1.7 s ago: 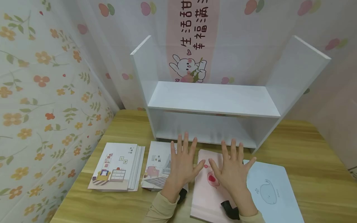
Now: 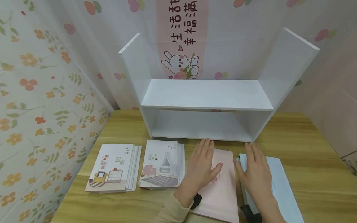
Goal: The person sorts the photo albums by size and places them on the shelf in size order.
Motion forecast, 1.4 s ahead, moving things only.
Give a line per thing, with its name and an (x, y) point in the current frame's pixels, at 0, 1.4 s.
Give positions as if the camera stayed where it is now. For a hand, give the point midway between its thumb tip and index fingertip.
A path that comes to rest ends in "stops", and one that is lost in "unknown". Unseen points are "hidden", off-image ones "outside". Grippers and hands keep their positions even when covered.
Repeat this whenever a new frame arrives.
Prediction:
left hand: (219, 153) (250, 191)
right hand: (244, 153) (273, 178)

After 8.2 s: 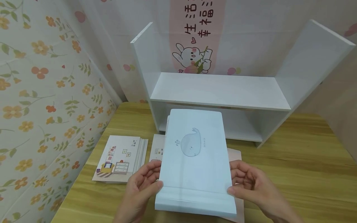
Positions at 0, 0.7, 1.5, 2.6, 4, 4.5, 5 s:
stack of blue whale albums: (196, 156) (191, 143) (187, 123) (187, 101) (187, 87) stops
left hand: (164, 173) (157, 161) (158, 135) (159, 122) (163, 106) (163, 107) (168, 119)
right hand: (229, 182) (226, 170) (216, 144) (214, 121) (210, 109) (211, 110) (214, 118)

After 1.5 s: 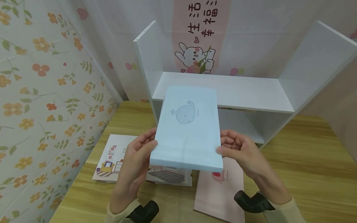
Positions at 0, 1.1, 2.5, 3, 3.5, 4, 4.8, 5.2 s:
stack of blue whale albums: (189, 124) (189, 101) (189, 87) stops
left hand: (160, 136) (161, 122) (165, 106) (165, 107) (169, 119) (177, 133) (187, 161) (193, 173)
right hand: (219, 146) (216, 122) (212, 110) (214, 111) (217, 119) (219, 130) (228, 155) (237, 173)

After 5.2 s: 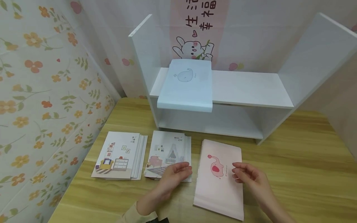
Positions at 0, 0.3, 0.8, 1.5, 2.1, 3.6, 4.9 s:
stack of pink elephant albums: (220, 176) (220, 176) (220, 176) (221, 176) (224, 178) (240, 170) (255, 161)
left hand: (192, 169) (194, 176) (198, 184) (199, 183) (201, 182) (209, 177) (219, 169)
right hand: (236, 169) (244, 180) (246, 192) (245, 192) (249, 195) (269, 200) (291, 196)

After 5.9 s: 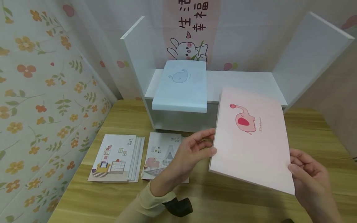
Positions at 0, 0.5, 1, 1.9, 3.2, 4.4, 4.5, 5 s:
stack of pink elephant albums: (251, 134) (250, 123) (249, 120) (250, 105) (245, 86) stops
left hand: (218, 141) (219, 130) (218, 127) (223, 124) (225, 110) (190, 133) (188, 134) (178, 142)
right hand: (289, 159) (288, 144) (284, 149) (282, 133) (277, 114) (249, 133) (246, 135) (231, 143)

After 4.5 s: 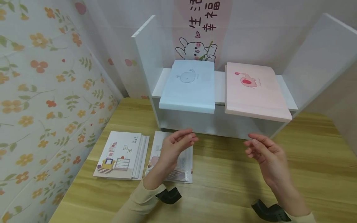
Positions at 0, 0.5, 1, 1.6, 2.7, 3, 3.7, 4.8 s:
stack of small albums with tent cover: (161, 152) (161, 152) (161, 152) (161, 152) (171, 155) (170, 154) (172, 154) (177, 150)
left hand: (194, 135) (183, 143) (169, 150) (153, 154) (155, 164) (153, 163) (156, 166) (160, 164)
right hand: (254, 138) (237, 146) (217, 155) (203, 162) (198, 163) (193, 163) (191, 167) (202, 169)

